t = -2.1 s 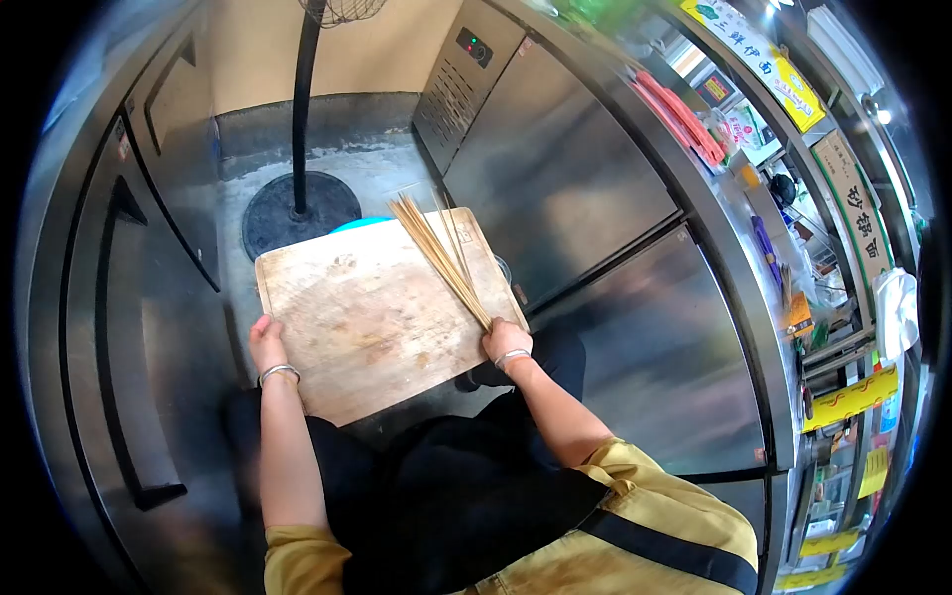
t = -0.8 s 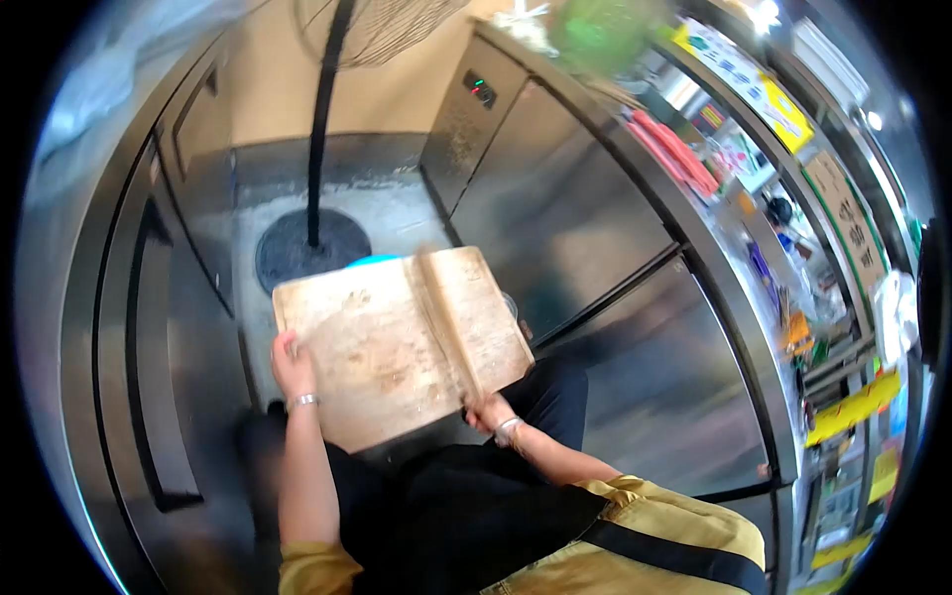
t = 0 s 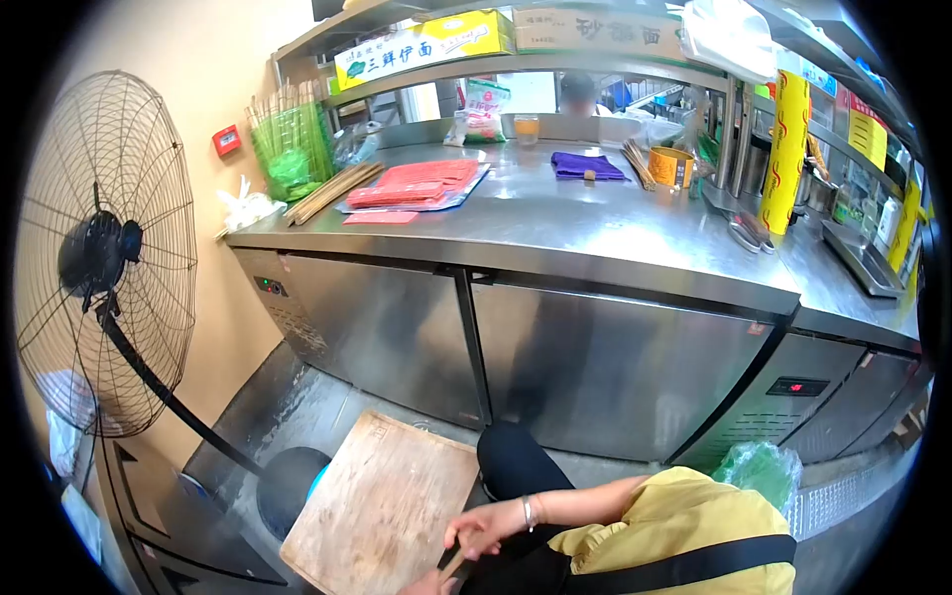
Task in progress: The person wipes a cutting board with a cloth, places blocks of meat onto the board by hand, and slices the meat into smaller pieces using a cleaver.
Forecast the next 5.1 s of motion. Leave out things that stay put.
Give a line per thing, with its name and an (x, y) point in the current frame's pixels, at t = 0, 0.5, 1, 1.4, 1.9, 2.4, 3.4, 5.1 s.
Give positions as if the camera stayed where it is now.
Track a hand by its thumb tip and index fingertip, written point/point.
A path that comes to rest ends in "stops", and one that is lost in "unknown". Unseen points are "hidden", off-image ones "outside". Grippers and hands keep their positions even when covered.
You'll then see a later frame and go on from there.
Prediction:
bundle of bamboo skewers: (451, 565) (425, 574) (438, 569) (442, 570) (434, 574) (438, 585) (441, 580) hidden
left hand: (455, 581)/(442, 588) (423, 582)/(441, 578) (447, 585)/(455, 580) (453, 585)/(454, 578) stops
right hand: (469, 554)/(451, 550) outside outside outside outside (501, 582)/(504, 586) (456, 406)/(442, 408) unknown

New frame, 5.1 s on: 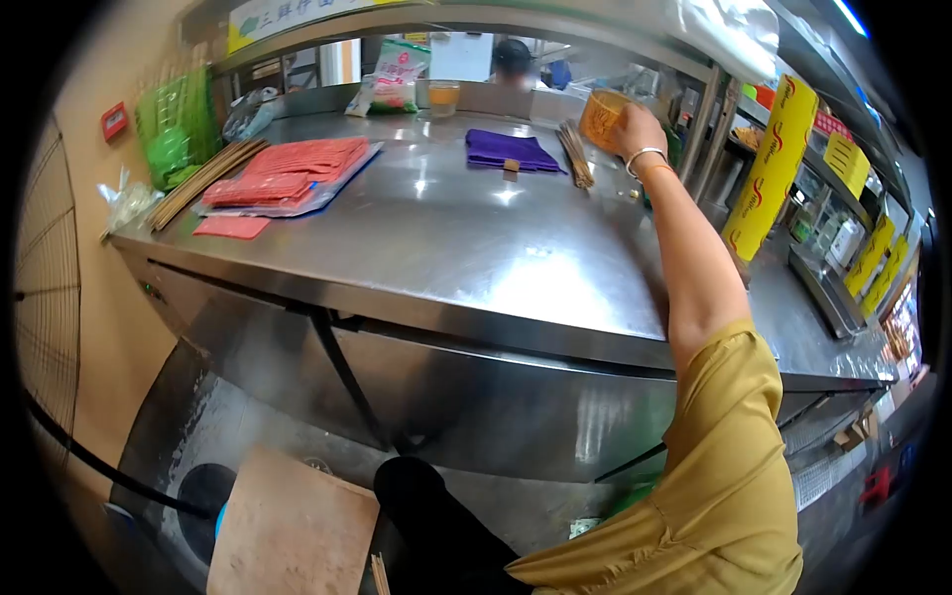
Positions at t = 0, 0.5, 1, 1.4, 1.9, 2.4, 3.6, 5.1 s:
thin rubber band: hidden hidden (503, 152) (469, 130) outside outside outside outside

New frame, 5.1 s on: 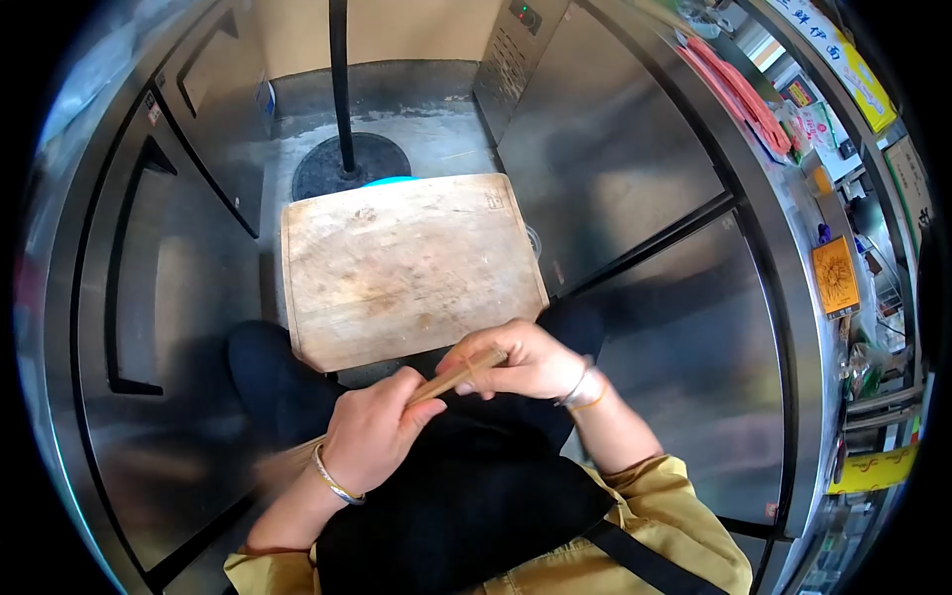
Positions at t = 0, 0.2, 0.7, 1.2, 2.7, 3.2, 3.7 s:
bundle of bamboo skewers: (409, 397) (396, 348) (344, 420) (323, 412) (804, 212) stops
thin rubber band: (470, 367) (402, 399) (465, 355) hidden hidden hidden hidden
left hand: (442, 405)/(414, 393) (397, 365)/(399, 360) (430, 406)/(410, 392) (438, 397)/(421, 395) unknown
right hand: (461, 382)/(447, 373) (415, 402)/(415, 429) (543, 313)/(498, 331) (464, 404)/(453, 360) unknown

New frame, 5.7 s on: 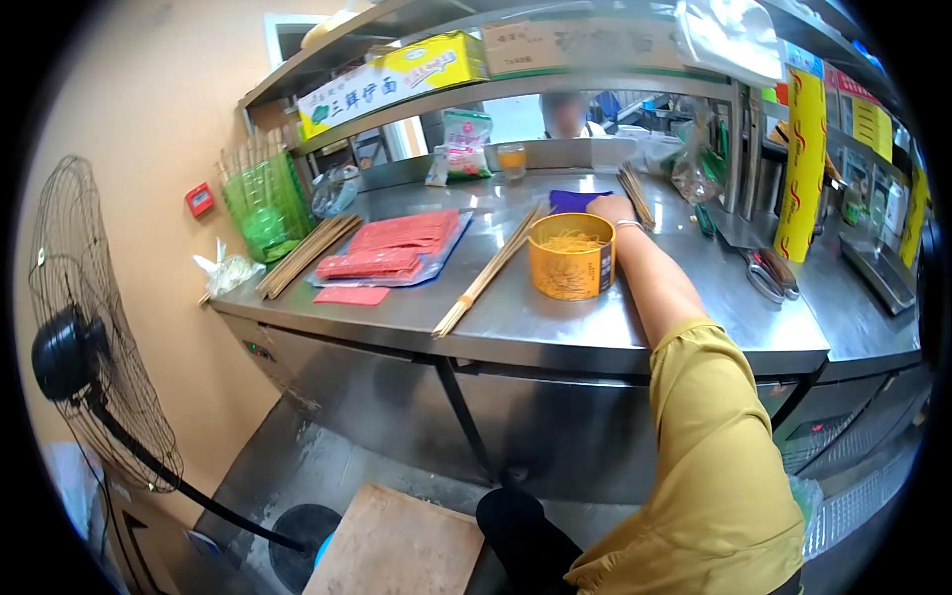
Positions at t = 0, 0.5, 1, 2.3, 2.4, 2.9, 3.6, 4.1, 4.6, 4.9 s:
wooden cutting board: (399, 550) (399, 550) (399, 550) (422, 565) stops
purple cloth: hidden hidden (639, 173) (498, 408) (453, 439) (442, 488) outside (473, 429) (392, 504) outside

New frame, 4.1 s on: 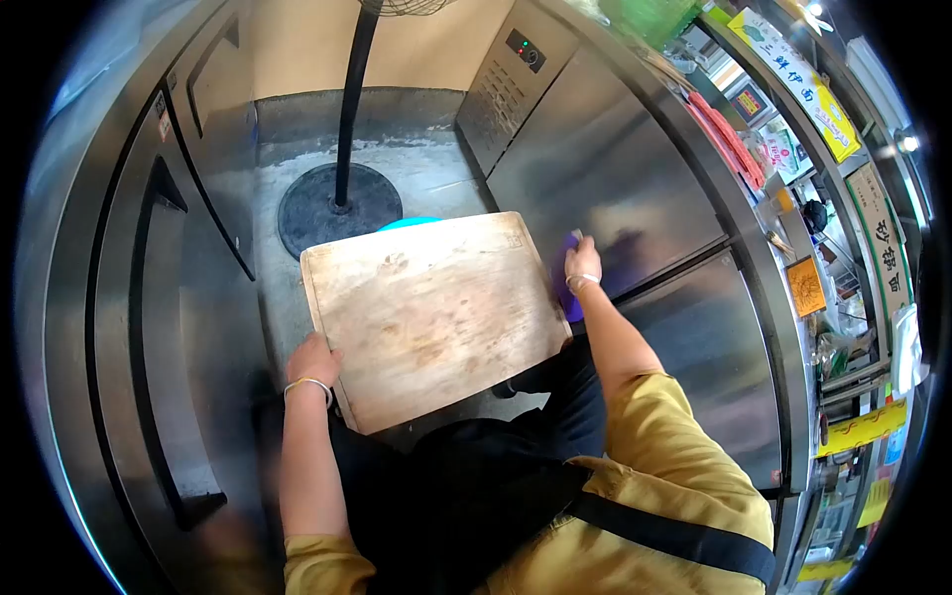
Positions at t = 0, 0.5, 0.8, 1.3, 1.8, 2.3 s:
purple cloth: (573, 275) (462, 249) (333, 305) (561, 299) (387, 256) (497, 368)
left hand: (338, 352)/(317, 347) (322, 343)/(317, 341) (316, 342)/(313, 341) (330, 327)/(314, 321) (337, 344)/(315, 326) (325, 341)/(304, 323)
right hand: (570, 247)/(579, 245) (447, 259)/(457, 247) (344, 325)/(332, 307) (551, 292)/(563, 290) (403, 262)/(401, 248) (517, 378)/(519, 358)

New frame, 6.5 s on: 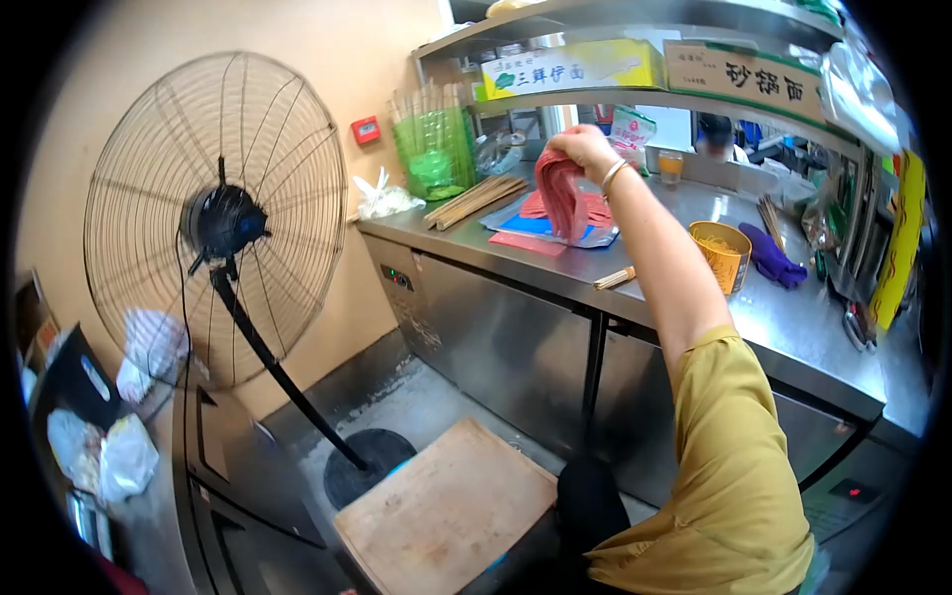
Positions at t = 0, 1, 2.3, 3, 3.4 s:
stack of pink meat slices: hidden (403, 532) (446, 512) stops
thin pink meat slice: hidden hidden hidden (441, 510) (423, 493)

